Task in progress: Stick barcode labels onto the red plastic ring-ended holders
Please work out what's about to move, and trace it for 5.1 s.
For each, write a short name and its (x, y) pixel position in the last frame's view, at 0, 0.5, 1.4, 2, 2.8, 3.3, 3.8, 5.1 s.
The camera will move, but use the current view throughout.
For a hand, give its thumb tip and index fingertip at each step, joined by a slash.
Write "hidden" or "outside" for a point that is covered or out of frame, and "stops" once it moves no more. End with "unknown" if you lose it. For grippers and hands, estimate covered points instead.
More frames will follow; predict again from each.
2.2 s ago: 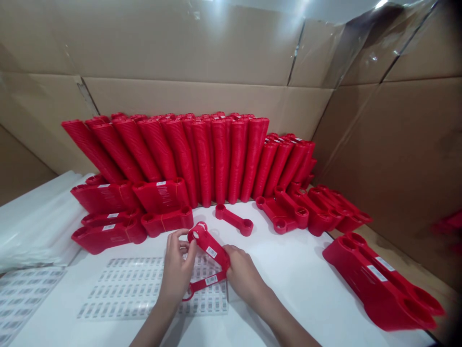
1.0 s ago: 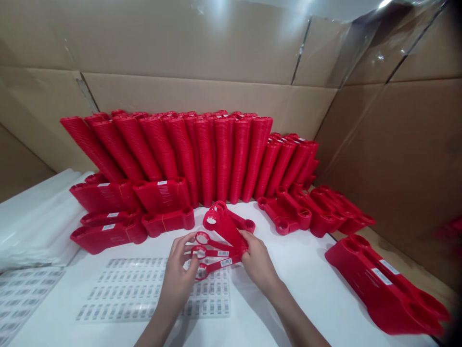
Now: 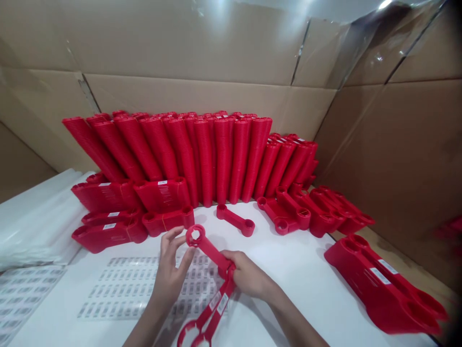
bunch of red ring-ended holders: (215, 278) (216, 278) (220, 268) (221, 273) (219, 265) (219, 278) (217, 277) (217, 272)
left hand: (193, 248)/(192, 238) (187, 227)/(191, 219) (218, 245)/(216, 250) (220, 246)/(220, 250) (194, 241)/(195, 237) (202, 273)/(209, 274) (217, 251)/(216, 257) (193, 243)/(191, 238)
right hand: (232, 274)/(220, 272) (231, 276)/(223, 276) (239, 264)/(226, 256) (236, 266)/(225, 264) (240, 263)/(222, 251) (241, 269)/(223, 260) (240, 269)/(225, 262) (240, 265)/(221, 254)

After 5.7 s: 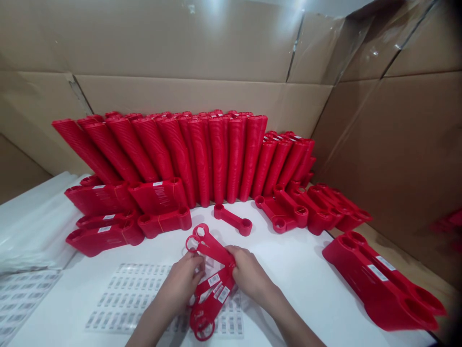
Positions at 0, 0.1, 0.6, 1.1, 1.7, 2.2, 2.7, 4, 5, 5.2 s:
bunch of red ring-ended holders: (212, 278) (215, 274) (212, 280) (210, 283) (216, 283) (216, 289) (218, 290) (215, 288) (224, 281) (221, 288)
sheet of barcode labels: (170, 299) (171, 294) (172, 298) (172, 298) (172, 298) (174, 308) (180, 303) (181, 289) stops
left hand: (199, 272)/(202, 275) (203, 268)/(204, 274) (213, 252)/(211, 258) (202, 244)/(199, 236) (199, 265)/(204, 261) (198, 287)/(204, 286) (201, 281)/(209, 277) (216, 251)/(215, 259) (201, 259)/(203, 268) (202, 259)/(210, 254)
right hand: (238, 268)/(222, 260) (239, 267)/(223, 259) (235, 270)/(219, 261) (232, 272)/(215, 263) (240, 268)/(222, 260) (237, 272)/(221, 267) (240, 275)/(222, 271) (237, 274)/(222, 269) (242, 264)/(223, 253) (240, 271)/(221, 263)

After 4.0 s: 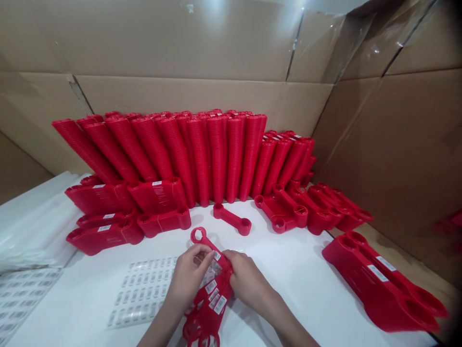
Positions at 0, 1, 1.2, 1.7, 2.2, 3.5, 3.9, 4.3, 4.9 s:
bunch of red ring-ended holders: (213, 287) (222, 280) (219, 287) (219, 286) (215, 288) (213, 285) (216, 284) (216, 286) (210, 289)
sheet of barcode labels: (179, 288) (179, 288) (180, 288) (189, 283) (189, 283) (189, 283) (189, 284) (192, 283) (193, 283)
left hand: (214, 251)/(214, 258) (199, 258)/(202, 267) (201, 258)/(209, 254) (206, 254)/(207, 261) (212, 251)/(213, 257) (189, 240)/(186, 234) (199, 257)/(205, 260) (203, 262)/(204, 267) (210, 251)/(210, 257)
right hand: (236, 274)/(220, 268) (241, 264)/(222, 253) (238, 270)/(220, 263) (237, 269)/(221, 261) (233, 271)/(219, 266) (233, 272)/(213, 260) (238, 270)/(218, 259) (238, 268)/(221, 261) (232, 272)/(216, 264)

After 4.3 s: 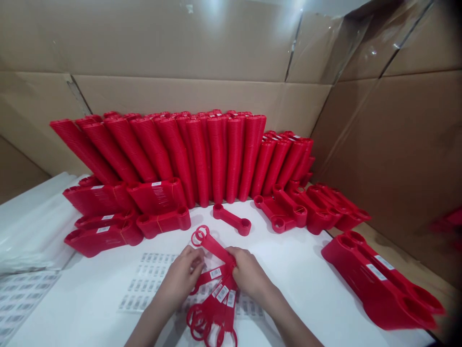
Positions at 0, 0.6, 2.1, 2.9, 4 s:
left hand: (203, 263)/(205, 267) (210, 251)/(211, 258) (198, 260)/(202, 265) (210, 251)/(211, 257) (190, 254)/(195, 261)
right hand: (238, 268)/(221, 262) (232, 273)/(216, 265) (234, 271)/(219, 263) (231, 275)/(215, 266) (235, 269)/(215, 257)

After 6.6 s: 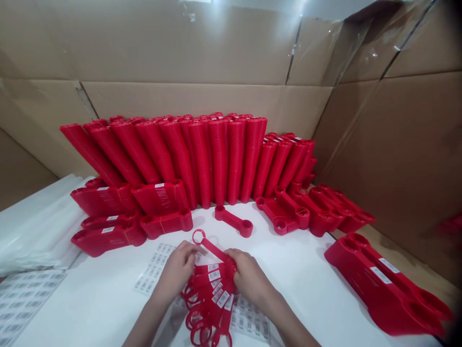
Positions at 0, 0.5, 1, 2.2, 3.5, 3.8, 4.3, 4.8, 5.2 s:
bunch of red ring-ended holders: (212, 290) (213, 292) (212, 291) (209, 291) (206, 292) (204, 296) (205, 321) stops
left hand: (193, 254)/(205, 256) (198, 257)/(202, 258) (199, 257)/(199, 263) (209, 251)/(208, 256) (195, 238)/(186, 225) (188, 258)/(190, 261) (197, 340)/(203, 304) outside/(190, 314) outside/(192, 311)
right hand: (237, 270)/(221, 265) (236, 272)/(221, 269) (237, 272)/(223, 270) (233, 271)/(217, 266) (227, 274)/(206, 262) (225, 276)/(208, 259) (227, 299)/(217, 289) (233, 300)/(221, 295) (233, 303)/(218, 289)

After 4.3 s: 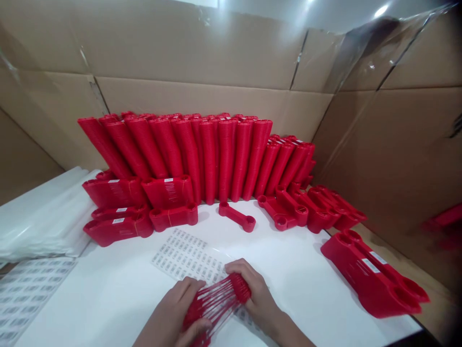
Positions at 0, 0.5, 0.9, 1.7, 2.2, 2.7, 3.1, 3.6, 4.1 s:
bunch of red ring-ended holders: (215, 302) (213, 306) (211, 305) (208, 305) (212, 304) (215, 291) (215, 234) (216, 228) (215, 229)
left hand: (209, 318)/(212, 288) (200, 332)/(200, 296) (203, 337)/(202, 294) (182, 297)/(186, 292) (204, 333)/(201, 287) (192, 306)/(197, 279) (206, 225)/(202, 226) (203, 232)/(209, 228) (207, 225)/(212, 218)
right hand: (234, 284)/(225, 274) (237, 286)/(227, 282) (238, 290)/(224, 277) (234, 287)/(222, 278) (235, 285)/(227, 284) (243, 296)/(230, 274) (231, 233)/(229, 235) (227, 224)/(230, 226) unknown

